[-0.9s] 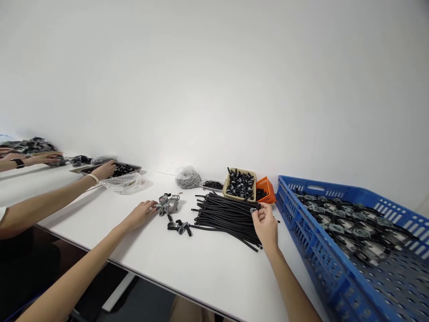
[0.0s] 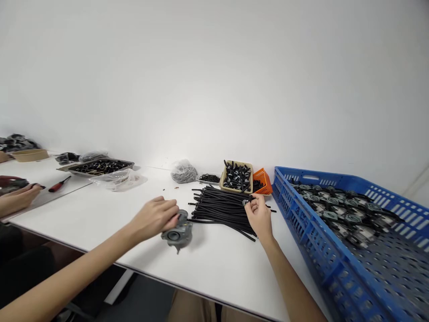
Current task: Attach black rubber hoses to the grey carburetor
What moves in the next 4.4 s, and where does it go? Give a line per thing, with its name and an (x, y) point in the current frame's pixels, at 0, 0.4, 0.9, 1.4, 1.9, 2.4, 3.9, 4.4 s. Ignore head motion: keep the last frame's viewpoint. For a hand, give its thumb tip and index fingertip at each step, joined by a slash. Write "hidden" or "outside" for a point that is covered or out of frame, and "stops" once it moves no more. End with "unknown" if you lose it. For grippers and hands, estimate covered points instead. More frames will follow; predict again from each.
grey metal carburetor: (178, 232) (221, 243) (226, 232) (226, 228) stops
carburetor cap with curved black rubber boot: (247, 201) (242, 204) (242, 213) (236, 208) stops
left hand: (178, 214)/(172, 220) (227, 226)/(220, 227) (229, 230)/(227, 221) (228, 235)/(232, 215) (228, 231)/(231, 216) (228, 229)/(230, 217) stops
right hand: (248, 202)/(250, 197) (246, 204)/(250, 200) (240, 216)/(241, 211) (234, 206)/(234, 208) (234, 206)/(237, 207) (233, 205)/(237, 208) (229, 215)/(228, 211) (231, 213)/(225, 210)

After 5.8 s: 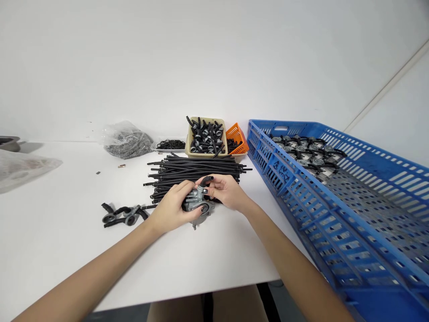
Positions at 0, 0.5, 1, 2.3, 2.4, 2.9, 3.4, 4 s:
left hand: (200, 204)/(199, 195) (201, 204)/(201, 194) (200, 204)/(201, 193) (200, 204)/(201, 191) (200, 204)/(201, 190) (199, 204)/(200, 183) (200, 204)/(200, 191) (199, 203)/(201, 188)
right hand: (200, 190)/(195, 186) (198, 189)/(196, 185) (197, 189)/(196, 185) (196, 192)/(197, 184) (195, 191)/(196, 184) (201, 183)/(203, 194) (204, 175)/(206, 186) (196, 189)/(195, 186)

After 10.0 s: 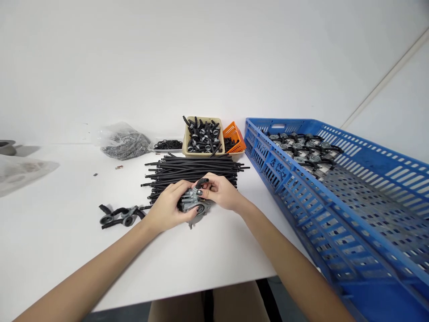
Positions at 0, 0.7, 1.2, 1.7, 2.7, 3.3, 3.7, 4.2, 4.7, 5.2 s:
grey metal carburetor: (193, 204) (194, 203) (194, 204) (194, 205) (193, 205) (196, 210) (199, 208) (196, 202) (190, 197) (168, 178)
carburetor cap with curved black rubber boot: (200, 183) (199, 184) (199, 184) (199, 183) (199, 186) (197, 180) (204, 174) (199, 170) (192, 166) (161, 148)
long black rubber hose: hidden hidden hidden hidden hidden hidden hidden hidden (223, 135) (272, 154)
left hand: (196, 205)/(198, 191) (196, 204)/(198, 189) (195, 204)/(198, 187) (195, 205)/(198, 189) (195, 208)/(198, 189) (188, 197)/(203, 197) (189, 194)/(203, 192) (187, 189)/(195, 185) (182, 187)/(189, 184) (164, 172)/(166, 164)
right hand: (193, 194)/(197, 191) (191, 194)/(194, 189) (193, 193)/(192, 191) (196, 188)/(195, 183) (194, 195)/(194, 193) (195, 193)/(194, 188) (204, 165)/(201, 163) (204, 164)/(200, 163) (225, 147)/(222, 137) (245, 138)/(238, 150)

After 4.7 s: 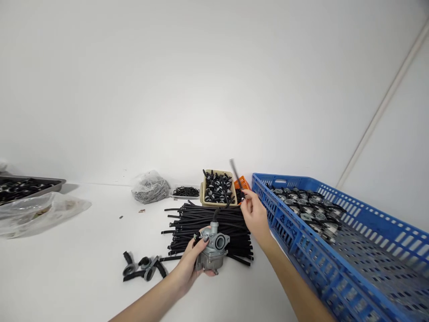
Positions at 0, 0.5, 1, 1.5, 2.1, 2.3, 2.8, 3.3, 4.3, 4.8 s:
grey metal carburetor: (212, 249) (196, 227) (190, 222) (191, 224) (190, 225) (191, 226) (191, 227) (190, 225) (199, 231) (197, 235)
carburetor cap with curved black rubber boot: (215, 216) (194, 199) (185, 195) (186, 196) (185, 199) (185, 199) (186, 201) (186, 199) (199, 202) (200, 203)
long black rubber hose: (241, 191) (285, 213) (247, 215) (246, 216) (260, 248) (255, 254) (258, 258) (254, 262) (215, 215) (211, 237)
left hand: (209, 237)/(209, 234) (197, 220)/(193, 213) (192, 216)/(186, 208) (193, 217)/(187, 210) (193, 220)/(188, 218) (194, 222)/(188, 221) (193, 222)/(190, 222) (192, 219)/(190, 222) (198, 228)/(195, 228) (183, 214)/(200, 223)
right hand: (243, 201)/(240, 192) (262, 197)/(256, 205) (245, 203)/(235, 218) (239, 205)/(232, 219) (211, 231)/(213, 255) (209, 232)/(210, 254) (208, 233)/(209, 255) (208, 230)/(209, 253) (204, 241)/(215, 219) (207, 248)/(206, 214)

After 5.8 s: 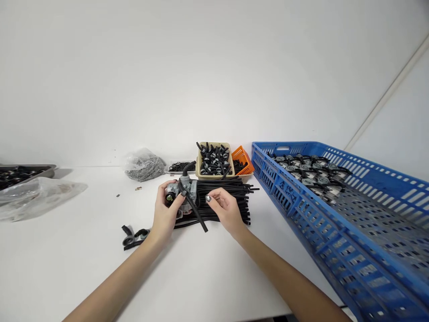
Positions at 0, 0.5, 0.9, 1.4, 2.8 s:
long black rubber hose: (184, 191) (183, 191) (184, 190) (182, 190) (183, 210)
left hand: (185, 191)/(176, 182) (186, 192)/(174, 184) (185, 193)/(175, 186) (185, 194)/(175, 186) (175, 188)/(190, 183)
right hand: (207, 198)/(207, 198) (204, 206)/(201, 205) (202, 206)/(204, 206) (203, 202)/(205, 200) (212, 192)/(207, 188)

